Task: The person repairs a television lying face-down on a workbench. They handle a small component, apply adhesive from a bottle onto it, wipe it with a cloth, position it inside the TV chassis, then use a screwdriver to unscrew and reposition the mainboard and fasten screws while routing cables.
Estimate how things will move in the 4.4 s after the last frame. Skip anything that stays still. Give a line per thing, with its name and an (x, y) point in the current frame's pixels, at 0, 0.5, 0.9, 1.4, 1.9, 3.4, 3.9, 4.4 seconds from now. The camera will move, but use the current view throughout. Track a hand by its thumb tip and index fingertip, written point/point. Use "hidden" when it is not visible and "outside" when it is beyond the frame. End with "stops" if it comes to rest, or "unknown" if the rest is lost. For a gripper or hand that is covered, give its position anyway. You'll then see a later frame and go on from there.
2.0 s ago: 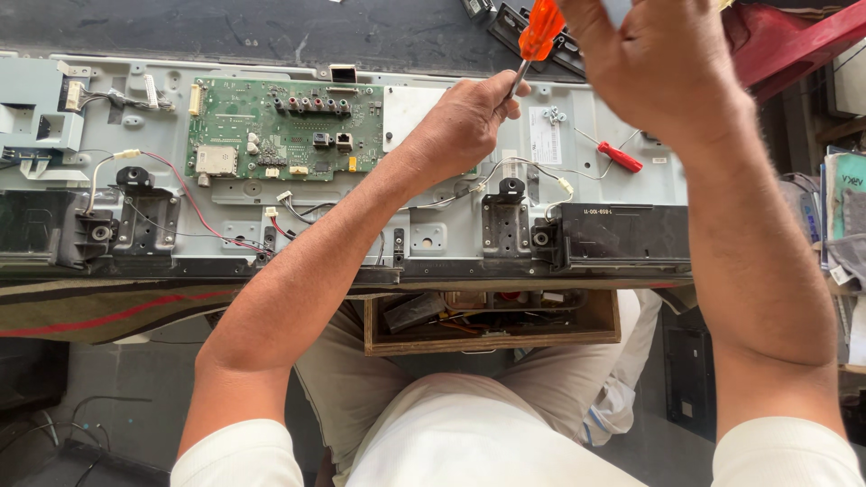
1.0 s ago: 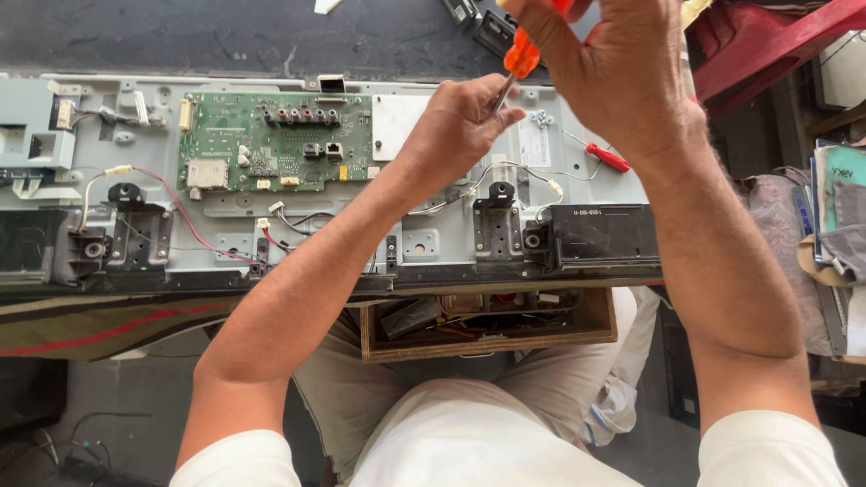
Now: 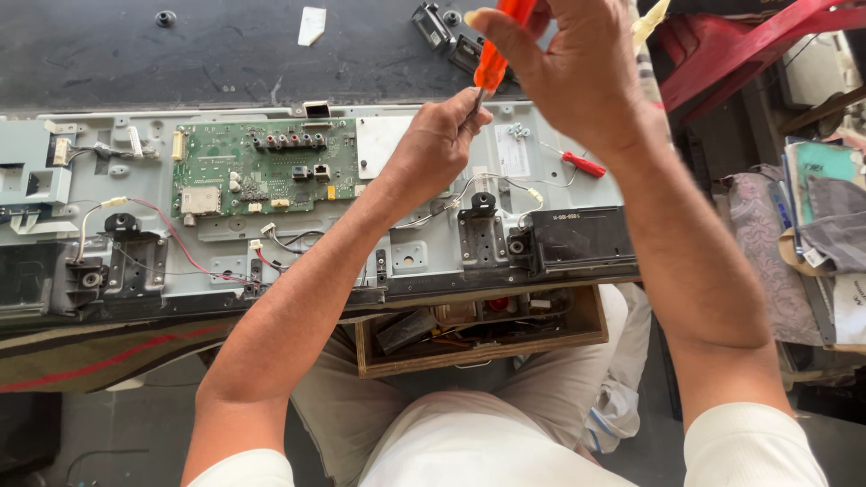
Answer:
long orange-handled screwdriver: (489, 77) (490, 77) (491, 76) (496, 73) (490, 73) hidden (552, 58) (561, 35)
left hand: (482, 119)/(487, 102) (491, 112)/(489, 114) (489, 114)/(491, 111) (489, 114)/(488, 117) (485, 116)/(483, 120) (493, 116)/(496, 99) (480, 114)/(487, 108) (483, 131)/(497, 102)
right hand: (490, 24)/(511, 10) (500, 27)/(508, 3) (491, 22)/outside (496, 15)/(520, 4) (501, 7)/(495, 12) unknown

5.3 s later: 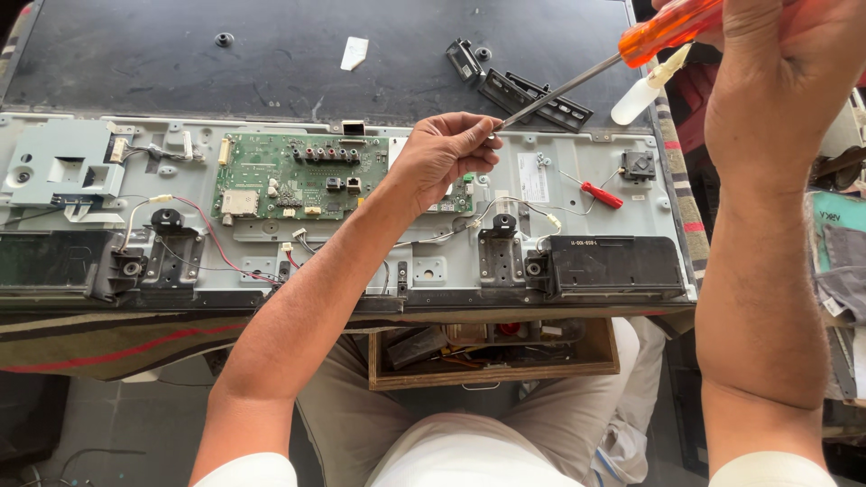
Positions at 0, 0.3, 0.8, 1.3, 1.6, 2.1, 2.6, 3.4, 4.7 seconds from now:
long orange-handled screwdriver: (632, 50) (633, 49) (629, 53) (537, 91) (464, 137) (476, 160) (473, 164) (467, 174) (465, 175)
small silver screw: (494, 130) (491, 132) (488, 131) (430, 172) (409, 220) (430, 235) (439, 234) hidden hidden
left hand: (485, 121)/(496, 126) (482, 117)/(496, 121) (481, 117)/(495, 122) (403, 126)/(420, 133) (386, 173)/(393, 166) (438, 260)/(434, 257) (430, 238)/(440, 225) (466, 216)/(456, 218) (472, 200)/(462, 206)
right hand: outside/(719, 16) outside/(722, 11) (750, 5)/(709, 12) (638, 58)/(617, 61) (535, 82)/(526, 84) (510, 114)/(512, 104) (501, 121)/(510, 114) (472, 140)/(495, 104) (465, 146)/(494, 132)

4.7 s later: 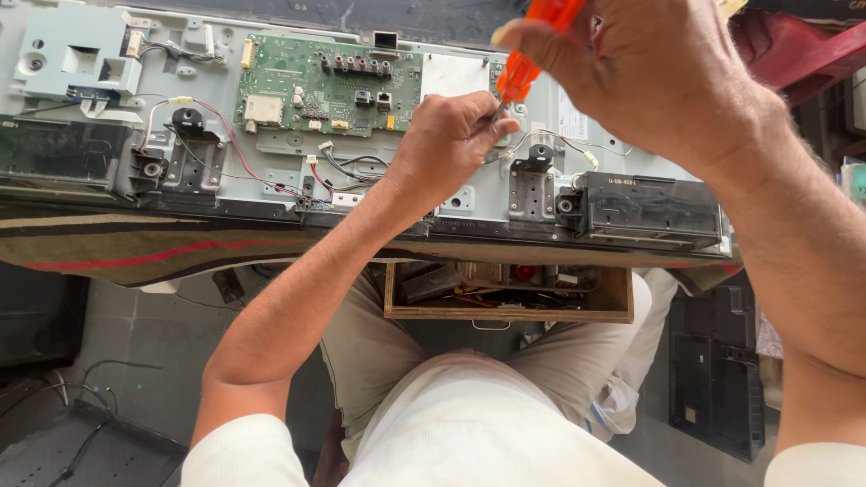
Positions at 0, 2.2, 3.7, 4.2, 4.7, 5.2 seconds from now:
long orange-handled screwdriver: (511, 89) (504, 82) (506, 91) (681, 24) (678, 2) outside
left hand: (511, 124)/(499, 131) (504, 114)/(506, 111) (502, 123)/(504, 123) (521, 130)/(523, 98) (497, 114)/(507, 103) (500, 72)/(513, 57)
right hand: (524, 43)/(556, 32) (530, 28)/(524, 31) (520, 39)/(532, 21) outside/(738, 5) unknown

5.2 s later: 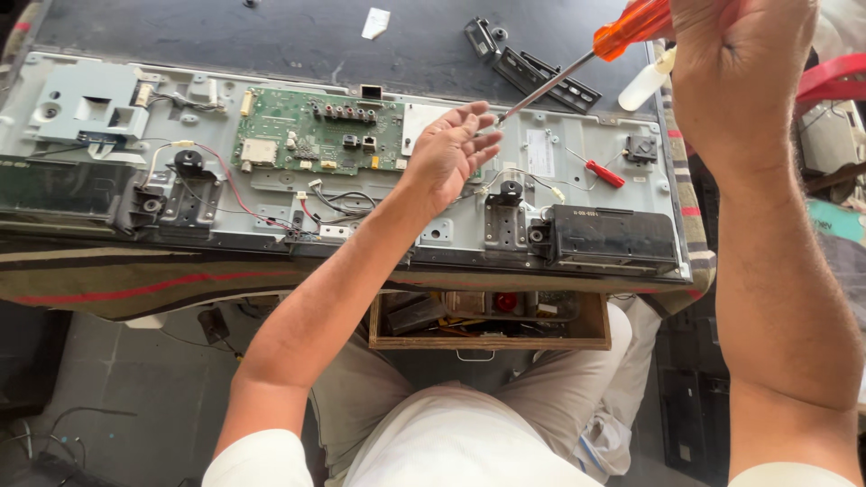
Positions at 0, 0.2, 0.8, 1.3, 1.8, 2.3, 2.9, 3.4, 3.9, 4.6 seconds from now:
long orange-handled screwdriver: (606, 45) (596, 45) (600, 43) (609, 41) (622, 37) (641, 39) (621, 54) (565, 43) (403, 84) (380, 116)
small silver screw: (499, 119) (483, 126) (478, 124) (480, 121) (479, 121) (481, 116) (471, 114) (420, 127) (334, 174) (330, 198)
left hand: (473, 121)/(486, 108) (473, 121)/(488, 112) (472, 117)/(486, 111) (471, 114)/(486, 109) (471, 115)/(486, 107) (470, 114)/(484, 106) (462, 112)/(476, 103) (380, 118)/(387, 101) (318, 201)/(343, 180) (319, 227)/(347, 217)
right hand: (693, 8)/(696, 18) outside (695, 4)/outside (714, 4)/outside outside outside (736, 23)/outside (637, 14)/(603, 18) (451, 16)/(448, 19) (409, 58)/(410, 51)

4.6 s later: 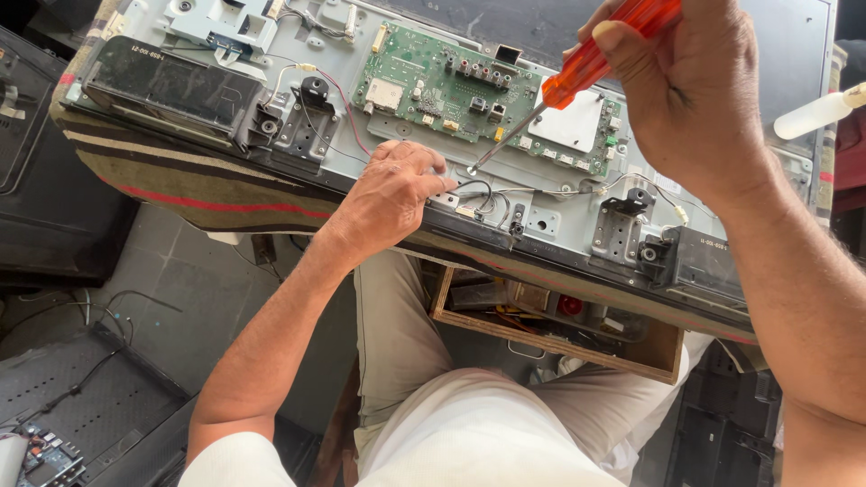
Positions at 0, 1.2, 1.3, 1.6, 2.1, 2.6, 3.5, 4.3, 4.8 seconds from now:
long orange-handled screwdriver: (556, 93) (510, 93) (515, 102) (502, 98) stops
left hand: (421, 189)/(451, 186) (484, 152)/(484, 143) (494, 156)/(490, 141) (502, 141)/(491, 137) (506, 137)/(513, 120) (501, 131)/(497, 123) (510, 134)/(499, 129) (507, 142)/(501, 140) (500, 142)/(502, 140)
right hand: (619, 36)/(623, 28) (518, 52)/(542, 14) (518, 60)/(548, 21) (518, 78)/(540, 26) (517, 68)/(543, 20) (518, 50)/(541, 21) (534, 59)/(543, 31) (527, 56)/(548, 37) (517, 44)/(538, 23)

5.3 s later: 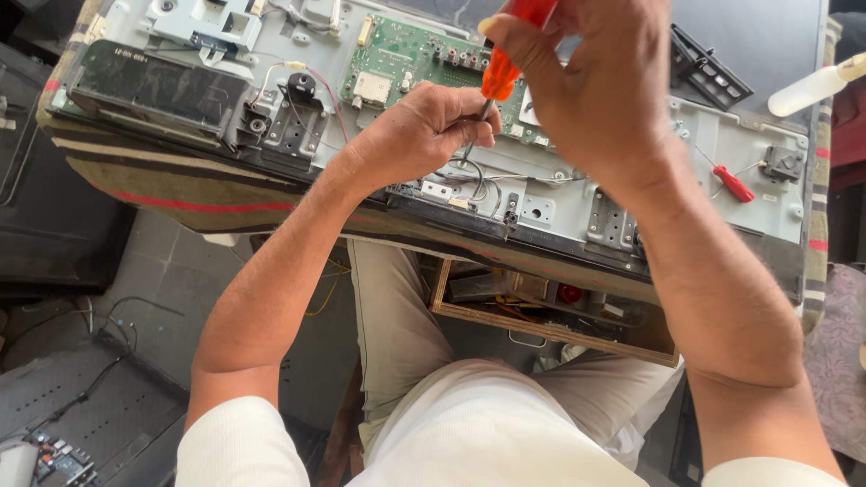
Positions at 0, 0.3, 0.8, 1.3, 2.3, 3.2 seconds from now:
long orange-handled screwdriver: (495, 88) (496, 96) (503, 88) (797, 40) (818, 17) outside
small silver screw: hidden hidden hidden hidden (632, 107) (506, 103)
left hand: (488, 132)/(492, 131) (487, 134)/(492, 135) (485, 129)/(497, 125) (635, 110)/(647, 85) (562, 92)/(573, 85) (493, 98)/(510, 87)
right hand: (500, 37)/(520, 23) (517, 46)/(507, 33) (515, 30)/(525, 18) outside outside outside

